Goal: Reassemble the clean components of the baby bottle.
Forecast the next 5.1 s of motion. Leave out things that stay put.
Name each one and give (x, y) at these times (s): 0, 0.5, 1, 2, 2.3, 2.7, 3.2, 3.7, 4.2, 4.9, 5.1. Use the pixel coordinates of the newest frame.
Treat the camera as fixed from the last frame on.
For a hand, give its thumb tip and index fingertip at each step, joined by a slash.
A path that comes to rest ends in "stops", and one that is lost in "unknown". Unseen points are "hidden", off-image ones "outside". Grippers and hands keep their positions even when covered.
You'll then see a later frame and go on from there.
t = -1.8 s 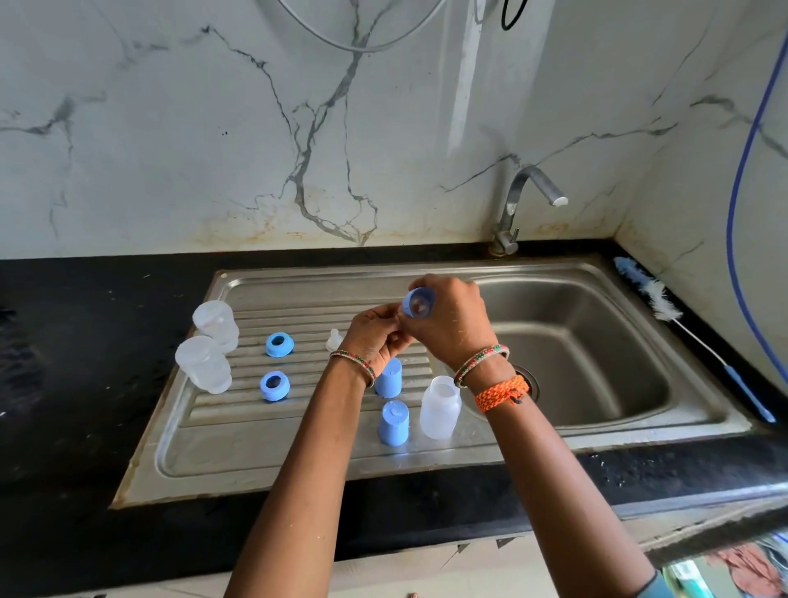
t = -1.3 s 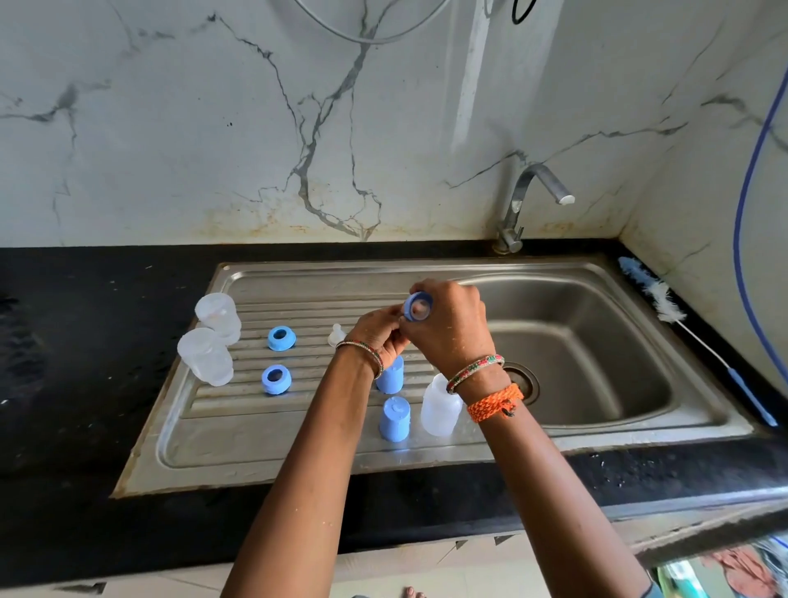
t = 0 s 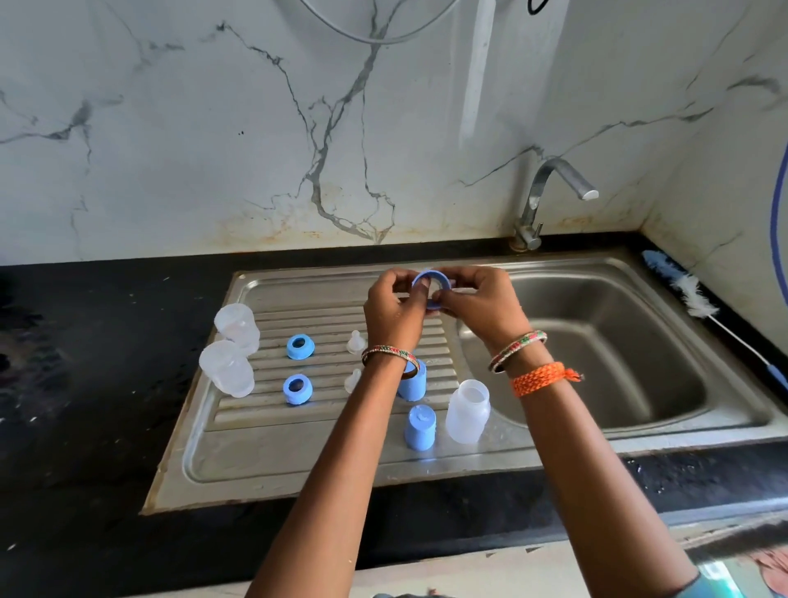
blue collar ring with clear teat: (430, 289) (420, 305) (437, 331) (471, 384) (471, 389) (471, 392) (473, 391) (472, 393) (474, 392) (490, 392) (512, 323)
frosted baby bottle body: (468, 412) (468, 412) (468, 412) (466, 420) (465, 420) (462, 421) (466, 421) (463, 421) (466, 421) (470, 405) (487, 347)
left hand: (423, 283)/(421, 279) (418, 309)/(417, 290) (426, 337)/(425, 329) (475, 421)/(458, 382) (475, 419)/(456, 381) (477, 418)/(457, 385) (476, 422)/(459, 385) (475, 420)/(457, 384) (477, 423)/(459, 382) (494, 420)/(476, 381) (511, 362)/(492, 316)
right hand: (436, 296)/(427, 276) (436, 304)/(435, 281) (437, 350)/(423, 318) (459, 402)/(464, 375) (469, 404)/(454, 377) (462, 422)/(447, 347) (452, 398)/(469, 372) (462, 407)/(458, 316) (467, 398)/(446, 326) (489, 409)/(473, 373) (507, 342)/(510, 306)

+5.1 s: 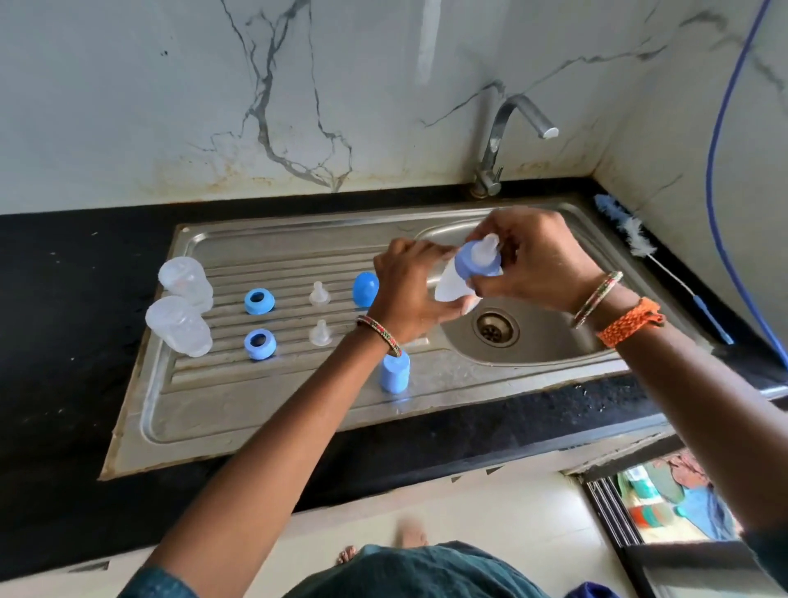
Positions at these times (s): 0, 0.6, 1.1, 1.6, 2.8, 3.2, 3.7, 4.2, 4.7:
blue collar ring with clear teat: (478, 259) (356, 273) (357, 351) (361, 343) hidden hidden hidden hidden hidden
frosted baby bottle body: (453, 284) (352, 309) (357, 377) (364, 369) (357, 380) (355, 382) (361, 374) (366, 218) (356, 219)
light blue bottle cap: (394, 372) (394, 372) (409, 350) (492, 266) (353, 338) (354, 340) (374, 322) (369, 177) (357, 178)
left hand: (476, 297)/(457, 255) (363, 308)/(337, 285) (370, 386)/(342, 346) (377, 286)/(361, 241) (372, 365)/(357, 335) (365, 366)/(352, 335) (380, 358)/(370, 324) (320, 225)/(324, 210) (323, 223)/(328, 211)
right hand: (472, 278)/(475, 242) (389, 350)/(401, 295) (404, 353)/(406, 325) (490, 260)/(513, 239) (352, 341)/(342, 302) (348, 345)/(345, 308) (360, 348)/(377, 277) (360, 196)/(375, 157) (344, 198)/(375, 147)

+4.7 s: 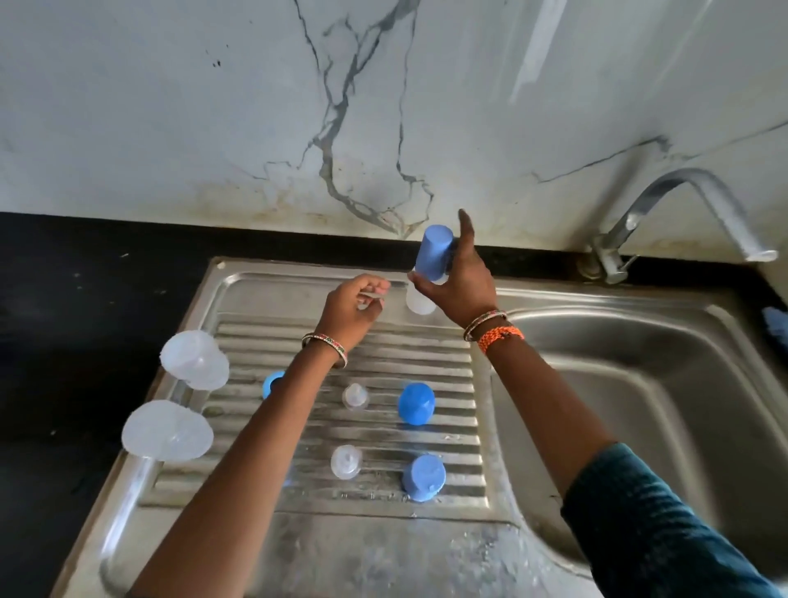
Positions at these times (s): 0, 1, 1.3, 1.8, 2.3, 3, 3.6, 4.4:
frosted baby bottle body: (167, 432) (195, 412) (621, 374) (682, 432) (605, 436) (350, 560) (345, 571) (345, 571)
blue collar ring: (268, 462) (268, 462) (268, 462) (268, 462) (268, 462) (268, 462) (268, 462) (557, 476)
left hand: (378, 301)/(387, 286) (131, 435)/(141, 418) (375, 390)/(393, 390) (501, 400)/(532, 406) (467, 446)/(492, 445) (308, 582)/(324, 546) (185, 488)/(193, 482) (381, 410)/(395, 414)
right hand: (411, 275)/(465, 212) (151, 403)/(228, 349) (726, 370)/(621, 338) (644, 430)/(691, 426) (655, 439)/(638, 448) outside/(363, 525) (269, 480)/(256, 430) (541, 499)/(557, 478)

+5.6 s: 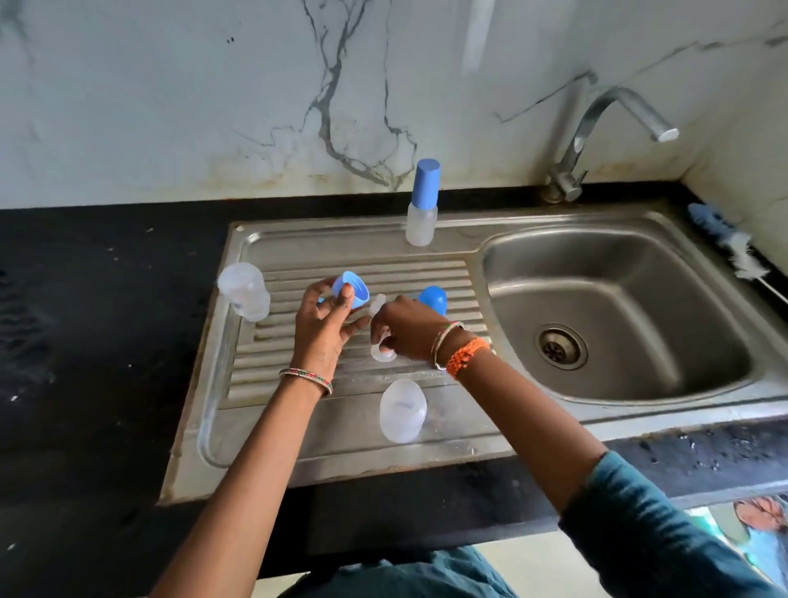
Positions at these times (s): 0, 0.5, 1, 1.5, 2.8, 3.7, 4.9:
blue collar ring: (351, 290) (476, 250) (498, 264) (480, 283) (414, 291) (427, 300) (437, 292)
clear silicone teat: (383, 349) (560, 313) (570, 251) (509, 257) (415, 291) (422, 300) (437, 299)
left hand: (348, 288)/(342, 285) (478, 244)/(474, 234) (497, 253)/(497, 255) (469, 267)/(482, 278) (401, 309)/(409, 295) (417, 317)/(409, 311) (423, 289)/(430, 275)
right hand: (385, 340)/(370, 335) (570, 310)/(581, 317) (587, 252)/(578, 263) (517, 259)/(519, 248) (393, 311)/(419, 256) (401, 316)/(433, 280) (448, 300)/(444, 287)

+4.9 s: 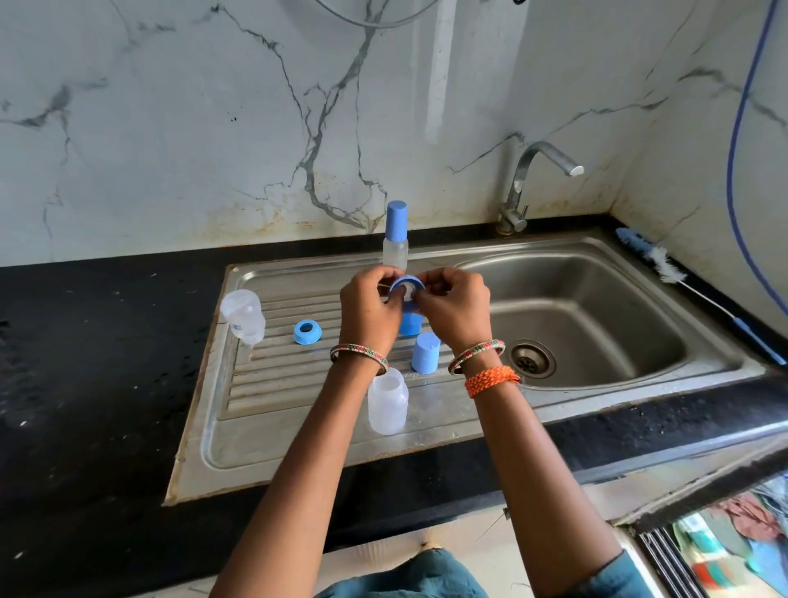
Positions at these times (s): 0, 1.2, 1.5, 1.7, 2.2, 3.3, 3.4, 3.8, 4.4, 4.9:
frosted baby bottle body: (388, 402) (388, 402) (388, 402) (390, 401) (390, 408) (384, 408) (386, 408) (391, 407) (388, 409) (408, 387)
blue collar ring: (408, 289) (369, 306) (392, 360) (393, 371) (388, 384) (392, 379) (392, 378) (393, 383) (390, 383) (416, 364)
clear silicone teat: (408, 292) (385, 296) (394, 346) (394, 359) (389, 370) (393, 370) (392, 369) (395, 372) (389, 369) (417, 353)
light blue bottle cap: (426, 353) (426, 353) (426, 353) (426, 353) (426, 353) (426, 353) (426, 353) (426, 353) (423, 353) (516, 309)
left hand: (396, 286)/(401, 275) (367, 309)/(360, 296) (366, 394)/(357, 351) (403, 420)/(387, 356) (401, 416)/(386, 375) (409, 408)/(381, 393) (403, 410)/(381, 391) (410, 415)/(382, 385) (412, 410)/(377, 386) (430, 392)/(407, 356)
right hand: (417, 293)/(413, 283) (371, 323)/(371, 291) (396, 373)/(370, 345) (397, 383)/(369, 361) (398, 392)/(355, 338) (372, 386)/(406, 374) (368, 387)/(403, 371) (393, 395)/(391, 361) (412, 359)/(410, 335) (508, 312)/(532, 289)

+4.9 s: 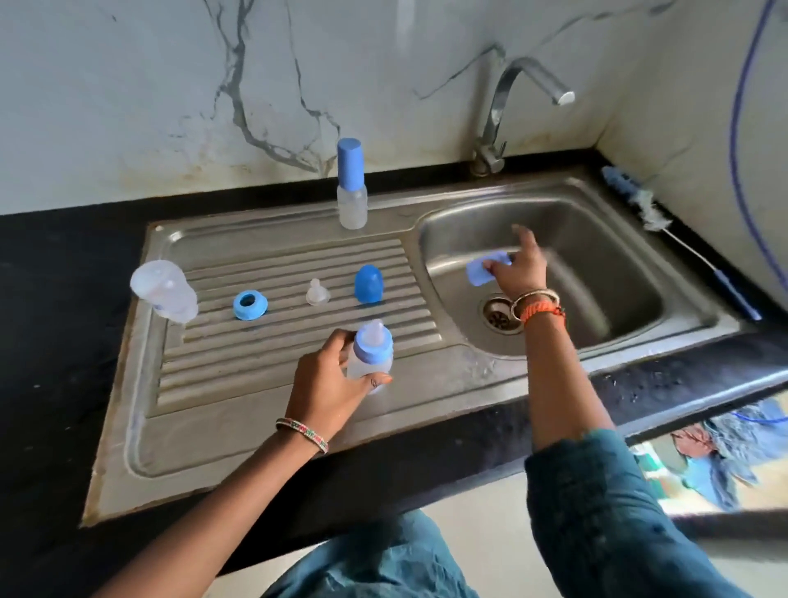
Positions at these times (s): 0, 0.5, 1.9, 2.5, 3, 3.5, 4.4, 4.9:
frosted baby bottle body: (367, 367) (368, 369) (363, 370) (298, 213) stops
light blue bottle cap: (489, 268) (466, 245) (358, 337) (298, 164) (286, 168) stops
clear contoured baby bottle body: (165, 291) (165, 291) (165, 291) (165, 291) (165, 291) (152, 280) (528, 218) (485, 253)
left hand: (389, 376)/(363, 335) (391, 375)/(367, 336) (385, 370)/(359, 339) (276, 207)/(262, 170) (181, 205)/(180, 184) (129, 309)/(115, 290) (363, 313)/(376, 307) (394, 314)/(401, 304)
right hand: (480, 273)/(507, 244) (462, 247)/(496, 219) (373, 374)/(356, 306) (280, 183)/(307, 169) (264, 183)/(298, 171) (131, 296)/(145, 230) (525, 233)/(523, 244) (496, 253)/(512, 264)

